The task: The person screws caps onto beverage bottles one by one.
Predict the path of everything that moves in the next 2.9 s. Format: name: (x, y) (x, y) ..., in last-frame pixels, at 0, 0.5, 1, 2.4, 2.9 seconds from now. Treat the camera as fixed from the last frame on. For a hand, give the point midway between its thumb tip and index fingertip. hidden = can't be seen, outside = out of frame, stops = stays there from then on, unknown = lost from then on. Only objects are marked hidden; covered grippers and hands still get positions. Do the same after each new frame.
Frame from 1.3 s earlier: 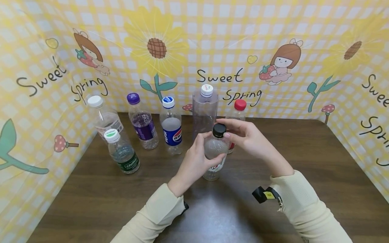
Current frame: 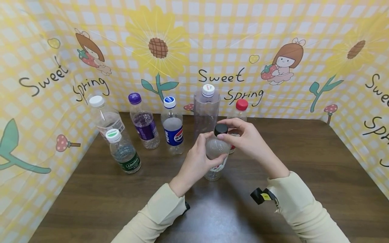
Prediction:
left hand: (212, 145) (212, 145) (212, 145) (212, 144) (206, 139)

